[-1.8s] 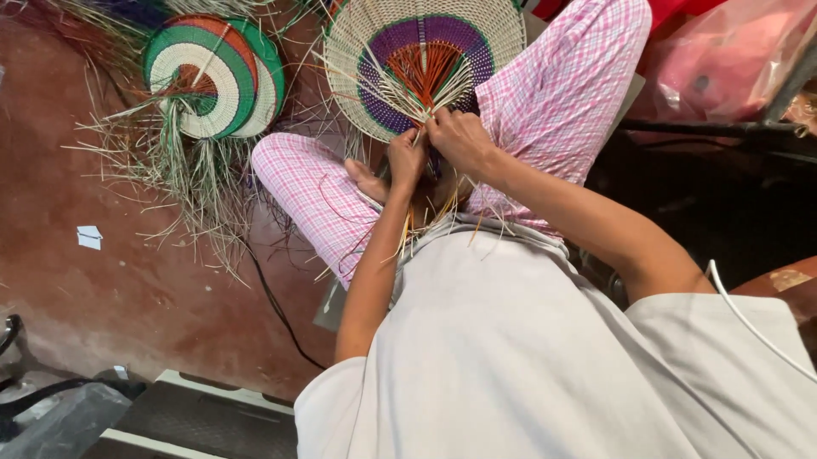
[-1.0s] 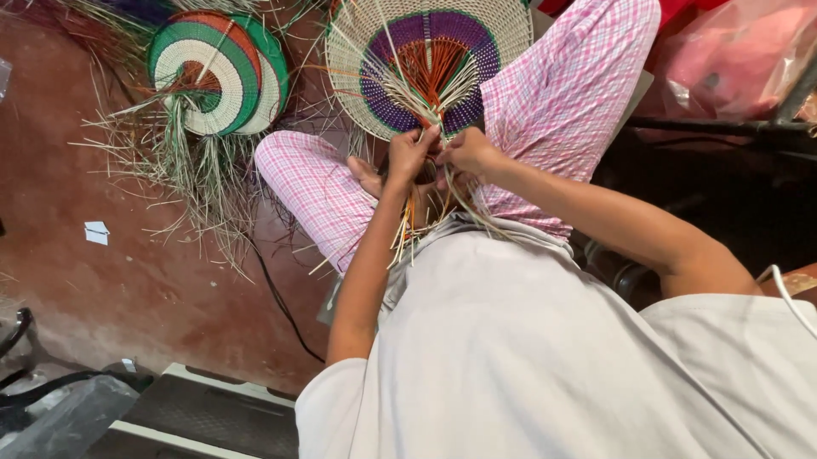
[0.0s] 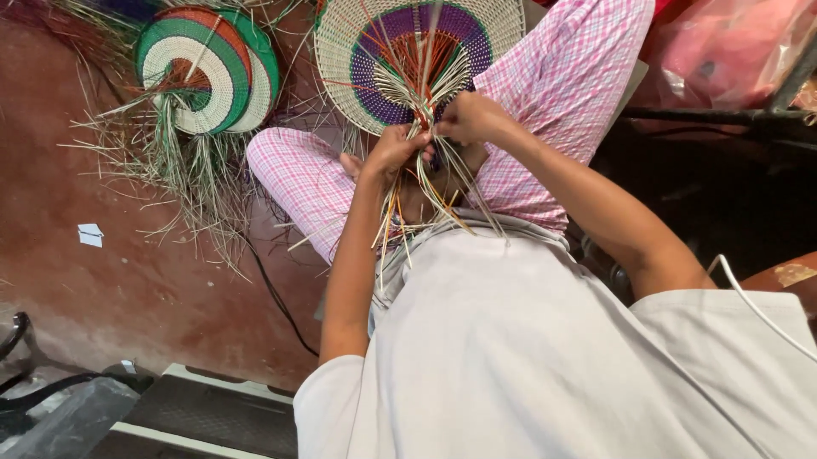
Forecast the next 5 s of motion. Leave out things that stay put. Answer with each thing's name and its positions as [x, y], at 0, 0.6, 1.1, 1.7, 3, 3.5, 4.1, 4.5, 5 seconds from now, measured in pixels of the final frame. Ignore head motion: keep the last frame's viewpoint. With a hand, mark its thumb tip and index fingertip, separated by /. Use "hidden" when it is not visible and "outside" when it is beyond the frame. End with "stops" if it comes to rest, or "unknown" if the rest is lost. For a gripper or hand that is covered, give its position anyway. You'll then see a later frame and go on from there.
left hand: [434, 137]/[433, 135] [435, 140]/[432, 127] [433, 142]/[430, 142] [426, 133]/[431, 139] [420, 140]/[421, 147] [424, 144]/[424, 132] [420, 137]/[423, 133] [425, 123]/[423, 134] [432, 151]/[427, 154]
right hand: [439, 128]/[451, 141] [431, 109]/[442, 126] [449, 144]/[450, 140] [448, 147]/[450, 144] [434, 152]/[443, 138] [436, 128]/[443, 132] [440, 124]/[440, 142] [438, 147]/[441, 135] [437, 147]/[441, 132]

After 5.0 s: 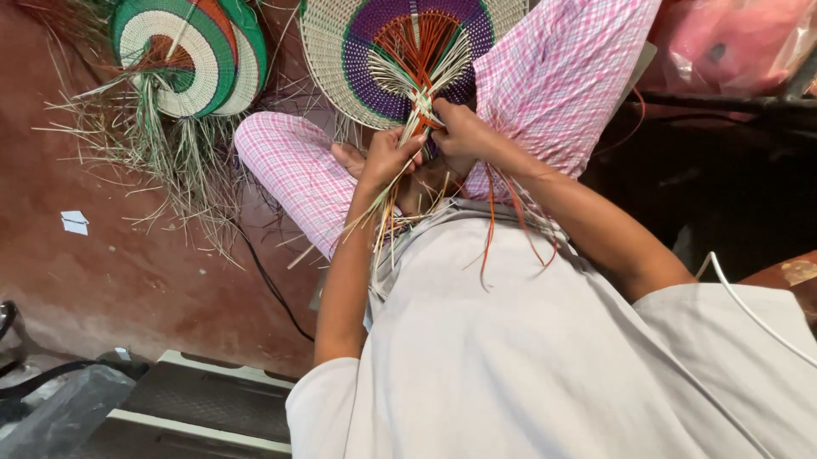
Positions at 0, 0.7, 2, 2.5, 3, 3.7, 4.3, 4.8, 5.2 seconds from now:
left hand: [426, 138]/[421, 142] [415, 114]/[413, 108] [402, 99]/[410, 99] [408, 117]/[410, 115] [437, 172]/[430, 167] [424, 102]/[423, 107] [423, 127]/[425, 128] stops
right hand: [431, 133]/[435, 117] [423, 110]/[431, 119] [419, 109]/[428, 128] [414, 105]/[428, 119] [416, 124]/[423, 116] [433, 130]/[429, 127] [436, 133]/[433, 136] [445, 135]/[434, 132] [442, 135]/[430, 136]

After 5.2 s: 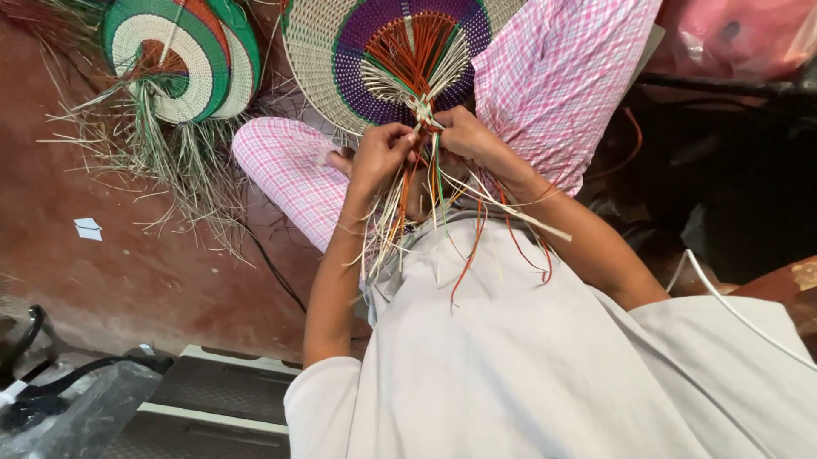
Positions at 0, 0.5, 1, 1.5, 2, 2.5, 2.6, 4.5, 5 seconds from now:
purple and cream woven straw fan: [410, 32] [407, 29] [403, 31] [401, 30] [395, 23] [401, 2] outside outside [385, 9]
left hand: [416, 136]/[419, 134] [421, 118]/[420, 114] [418, 135]/[409, 140] [416, 135]/[407, 135] [405, 128]/[405, 126] [412, 105]/[411, 101] [412, 99]/[409, 96] [405, 90]/[403, 82] [402, 101]/[400, 95]
right hand: [437, 141]/[425, 142] [438, 141]/[432, 145] [435, 146]/[435, 145] [432, 139]/[426, 142] [422, 130]/[418, 129] [425, 93]/[422, 74] [425, 99]/[418, 78] unknown

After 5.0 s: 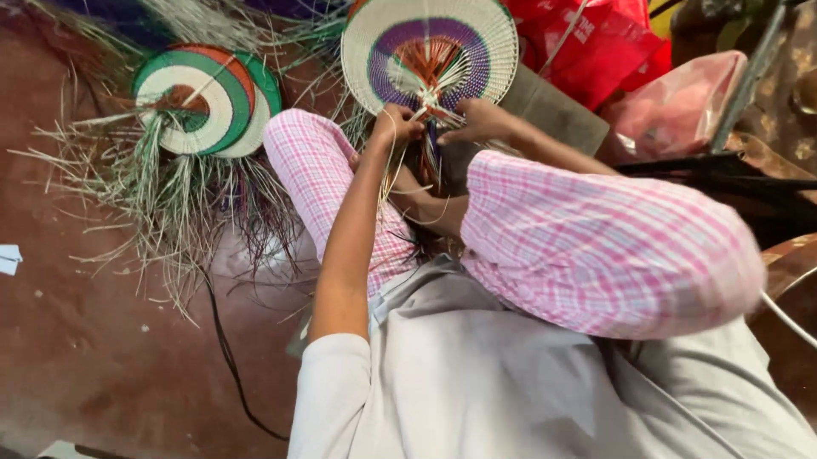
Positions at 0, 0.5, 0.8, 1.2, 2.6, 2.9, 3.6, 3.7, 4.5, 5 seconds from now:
purple and cream woven straw fan: [428, 48] [433, 41] [435, 28] [432, 17] [437, 37] [436, 42] [439, 32] [439, 32] [437, 34] [434, 38]
left hand: [423, 128]/[421, 125] [430, 118]/[428, 115] [433, 119]/[427, 117] [433, 114]/[426, 115] [430, 123]/[432, 103] [430, 123]/[432, 103] [430, 122]/[433, 100] [431, 123]/[429, 103] [439, 105]/[441, 107] [438, 98]/[432, 118]
right hand: [441, 137]/[462, 117] [454, 124]/[464, 117] [443, 122]/[454, 103] [445, 109]/[442, 96] [455, 108]/[445, 94] [454, 114]/[445, 100] [455, 115]/[446, 99] [456, 113]/[446, 98] [447, 107]/[450, 101] [454, 113]/[472, 118]

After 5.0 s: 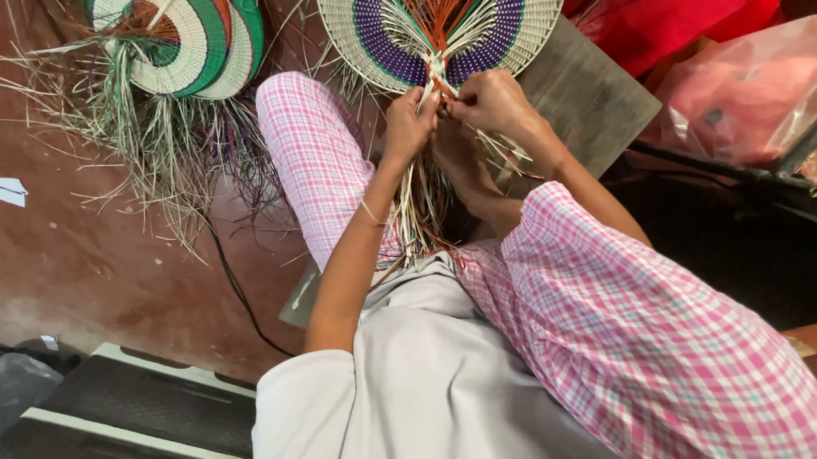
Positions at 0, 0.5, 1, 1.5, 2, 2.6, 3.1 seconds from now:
purple and cream woven straw fan: [438, 6] [441, 17] [442, 0] outside outside outside outside
left hand: [436, 93]/[428, 117] [439, 98]/[434, 117] [442, 99]/[438, 111] [442, 91]/[437, 110] [442, 89]/[444, 109] [450, 89]/[433, 114] [448, 82]/[434, 114]
right hand: [457, 106]/[479, 115] [450, 114]/[458, 114] [429, 83]/[441, 106] [451, 81]/[442, 79] [466, 84]/[462, 93] [455, 81]/[461, 83] [463, 82]/[449, 71]

